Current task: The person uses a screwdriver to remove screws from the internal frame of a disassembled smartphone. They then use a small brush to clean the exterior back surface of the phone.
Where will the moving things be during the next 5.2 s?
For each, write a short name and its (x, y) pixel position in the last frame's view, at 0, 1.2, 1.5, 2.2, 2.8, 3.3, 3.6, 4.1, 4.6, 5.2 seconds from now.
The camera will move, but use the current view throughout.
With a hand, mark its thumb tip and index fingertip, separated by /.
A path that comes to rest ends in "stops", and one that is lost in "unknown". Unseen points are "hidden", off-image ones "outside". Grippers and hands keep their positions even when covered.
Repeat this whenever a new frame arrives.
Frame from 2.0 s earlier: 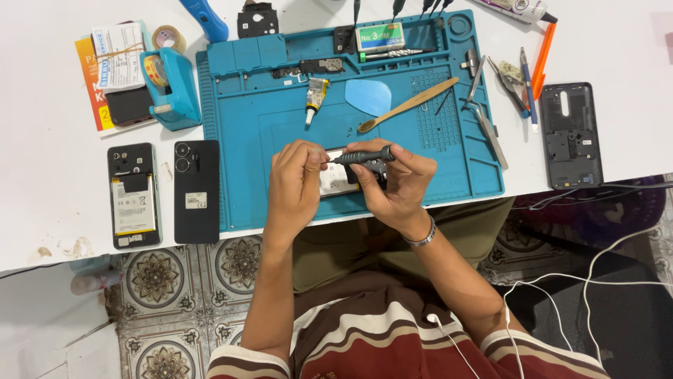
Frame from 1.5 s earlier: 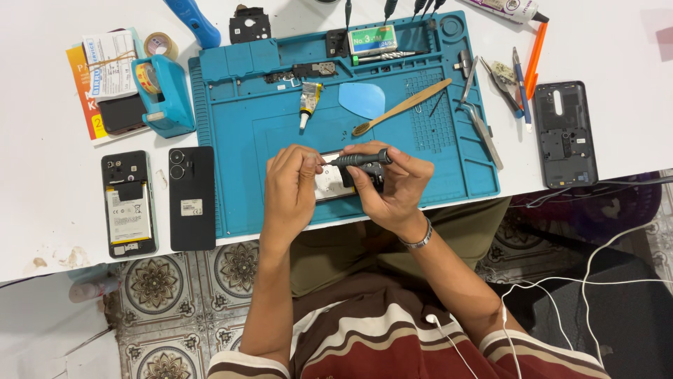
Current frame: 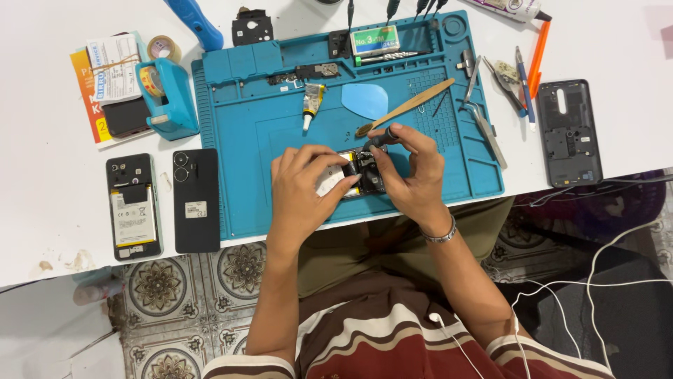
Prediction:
dark grey precision screwdriver: (382, 140) (374, 143) (374, 145) (382, 145) (376, 140) (381, 142) (382, 146) (382, 149) (385, 148) (405, 168)
left hand: (357, 181)/(344, 163) (357, 177)/(343, 161) (359, 176)/(344, 161) (359, 177)/(345, 161) (360, 177)/(345, 163) (358, 174)/(339, 153) (348, 168)/(338, 157) stops
right hand: (374, 150)/(394, 124) (370, 150)/(386, 128) (372, 153)/(387, 135) (378, 152)/(400, 137) (375, 148)/(395, 132) (382, 150)/(410, 134) (386, 152)/(414, 134) (385, 154)/(415, 135) (387, 153)/(416, 135) (405, 174)/(436, 154)

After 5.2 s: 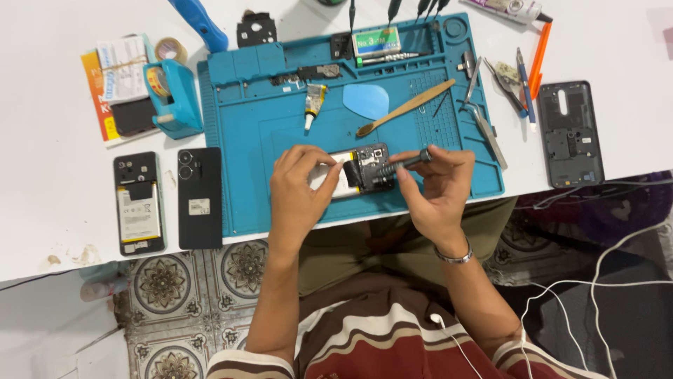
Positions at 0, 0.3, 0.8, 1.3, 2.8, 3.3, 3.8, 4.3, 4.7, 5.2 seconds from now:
dark grey precision screwdriver: (401, 164) (407, 172) (405, 172) (405, 174) (374, 186) (375, 184) (390, 171) (383, 168) (390, 165) (393, 159)
left hand: (340, 165)/(329, 165) (347, 171)/(338, 170) (355, 178)/(347, 177) (354, 178)/(345, 177) (354, 180)/(347, 178) (357, 183)/(350, 176) (341, 169)/(347, 178) (337, 165)/(335, 179) (341, 166)/(348, 172) (352, 181)/(346, 173)
right hand: (401, 170)/(431, 150) (408, 178)/(436, 160) (406, 178)/(433, 163) (404, 180)/(432, 165) (374, 197)/(375, 184) (370, 197)/(377, 177) (389, 179)/(423, 165) (383, 176)/(420, 162) (389, 174)/(427, 159) (389, 168)/(417, 150)

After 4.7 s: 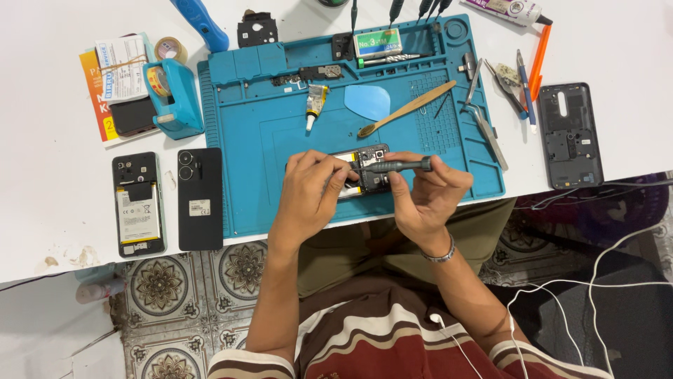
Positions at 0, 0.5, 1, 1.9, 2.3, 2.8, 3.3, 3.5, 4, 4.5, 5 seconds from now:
dark grey precision screwdriver: (393, 166) (397, 160) (385, 163) (387, 161) (389, 160) (384, 160) (366, 169) (371, 168) (357, 171) (366, 168) (377, 165)
left hand: (345, 167)/(351, 173) (355, 182)/(349, 174) stops
right hand: (392, 175)/(432, 160) (392, 169)/(421, 151) (383, 172)/(402, 156) (383, 171)/(404, 154) (384, 168)/(405, 151) (383, 169)/(402, 152) (367, 181)/(370, 163) (367, 177)/(372, 156) (363, 175)/(348, 160) (366, 177)/(366, 161) (372, 175)/(385, 159)

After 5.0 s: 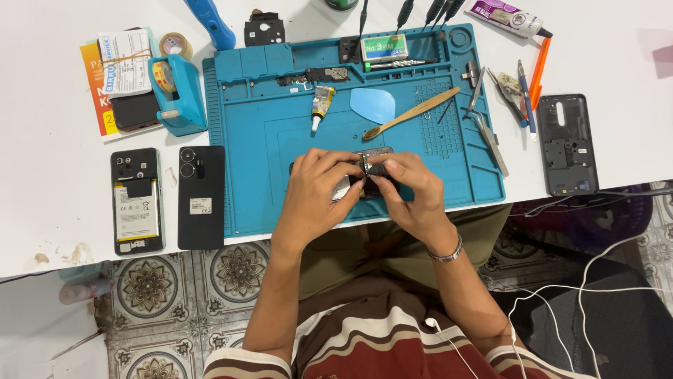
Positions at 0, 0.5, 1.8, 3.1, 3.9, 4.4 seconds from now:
dark grey precision screwdriver: (380, 169) (379, 140) (399, 142) (384, 160) (384, 162) (380, 164)
left hand: (360, 185)/(359, 174) (360, 183)/(357, 160) (342, 169)/(341, 160) (346, 177)/(336, 167) (351, 177)/(340, 170) (351, 181)/(340, 173)
right hand: (374, 179)/(390, 164) (374, 147)/(396, 136) (387, 149)/(417, 127) (378, 168)/(410, 144) (378, 170)/(412, 149) (375, 172)/(407, 150)

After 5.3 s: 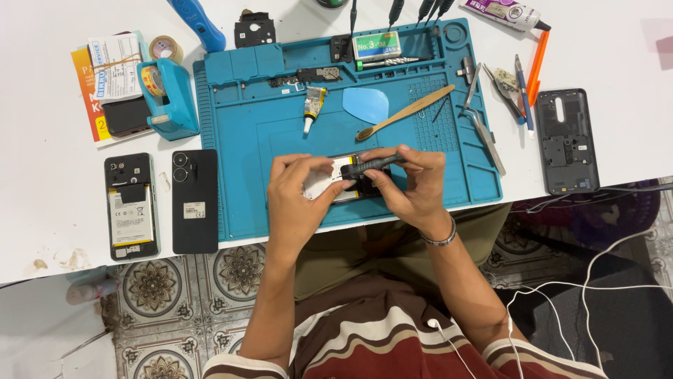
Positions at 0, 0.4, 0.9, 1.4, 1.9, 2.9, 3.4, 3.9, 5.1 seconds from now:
dark grey precision screwdriver: (373, 163) (421, 139) (396, 148) (390, 153) (393, 151) (393, 160) (421, 156) (401, 178) (399, 175)
left hand: (349, 184)/(330, 163) (351, 182)/(328, 152) (342, 177)/(325, 156) (321, 165)/(323, 161) (320, 168)/(323, 165) (354, 165)/(343, 167) (346, 170)/(340, 176) (337, 171)/(337, 176) (349, 170)/(350, 178)
right hand: (370, 173)/(402, 147) (410, 143)/(449, 129) (385, 158)/(404, 135) (387, 164)/(399, 142) (387, 162)/(404, 141) (386, 172)/(405, 150) (409, 164)/(452, 150) (389, 183)/(434, 177) (391, 180)/(432, 172)

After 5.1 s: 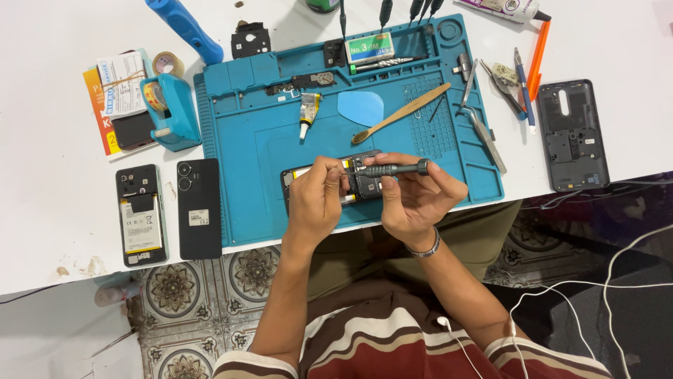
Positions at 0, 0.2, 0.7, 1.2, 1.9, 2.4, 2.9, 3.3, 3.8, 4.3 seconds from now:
dark grey precision screwdriver: (391, 169) (389, 169) (387, 168) (414, 165) (400, 160) (397, 161) (392, 160) stops
left hand: (339, 166)/(342, 174) (338, 164)/(341, 174) (341, 164)/(343, 172) (343, 169)/(337, 158) (307, 177)/(315, 173) (246, 216)/(264, 212) (208, 200)/(237, 206) (208, 198)/(238, 205) (209, 195)/(240, 202) (258, 187)/(289, 199)
right hand: (384, 176)/(426, 164) (382, 175)/(423, 165) (383, 175)/(422, 164) (405, 170)/(434, 157) (393, 164)/(412, 149) (391, 165)/(407, 152) (389, 167)/(399, 145) (390, 166)/(398, 149) (386, 165)/(397, 148) (390, 163)/(401, 144)

